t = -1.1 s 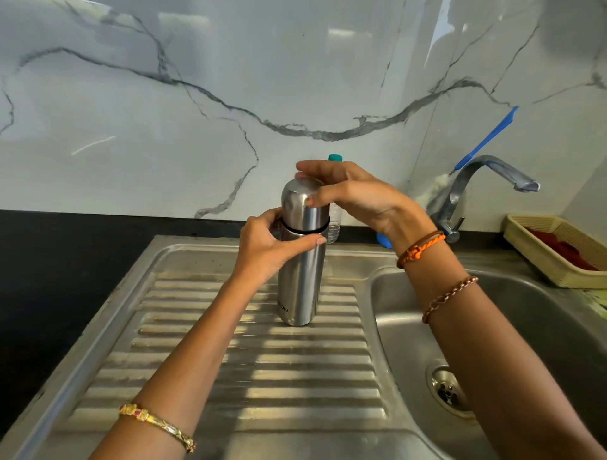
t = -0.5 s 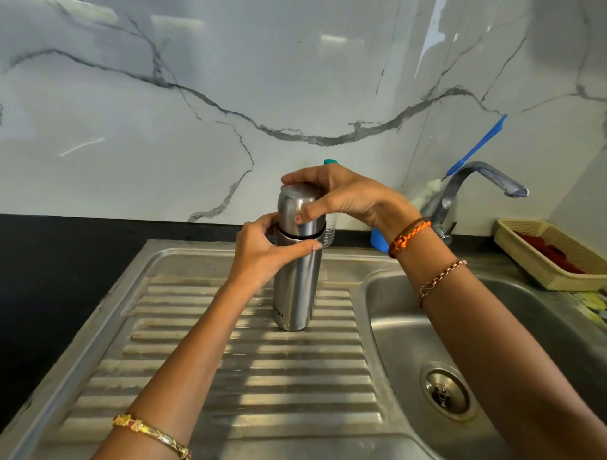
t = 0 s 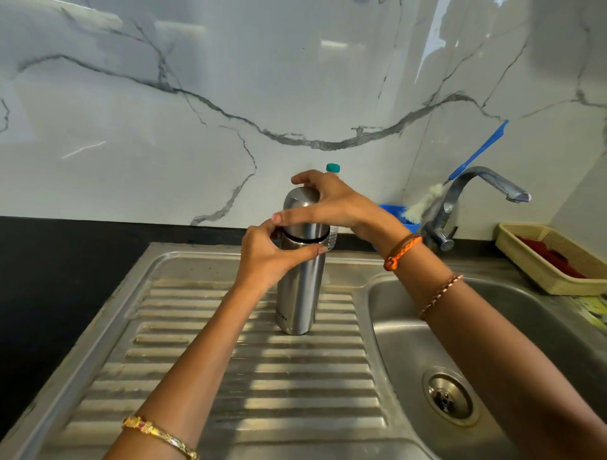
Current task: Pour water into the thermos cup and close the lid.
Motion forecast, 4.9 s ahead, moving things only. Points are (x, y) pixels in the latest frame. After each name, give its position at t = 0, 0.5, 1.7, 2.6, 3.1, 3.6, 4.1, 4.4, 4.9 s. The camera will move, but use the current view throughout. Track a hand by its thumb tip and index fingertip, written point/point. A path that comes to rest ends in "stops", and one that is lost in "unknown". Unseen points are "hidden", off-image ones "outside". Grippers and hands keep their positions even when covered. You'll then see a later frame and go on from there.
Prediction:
stainless steel thermos body: (300, 285) (299, 287) (298, 281) (298, 286) (290, 295) (318, 330) (335, 334) (324, 309) (322, 312)
stainless steel thermos lid: (305, 213) (304, 216) (304, 212) (304, 216) (296, 222) (325, 248) (366, 244) (297, 194) (332, 235)
left hand: (322, 245)/(300, 227) (321, 249)/(300, 229) (321, 242)/(301, 222) (322, 283)/(299, 245) (322, 284)/(291, 249) (348, 329)/(327, 281) (380, 330)/(345, 273) (362, 294)/(328, 244) (370, 326)/(332, 258)
right hand: (272, 211)/(290, 185) (284, 223)/(281, 192) (270, 199)/(293, 194) (280, 225)/(283, 192) (267, 233)/(289, 185) (300, 273)/(292, 217) (362, 237)/(353, 191) (339, 365)/(333, 285) (287, 358)/(317, 307)

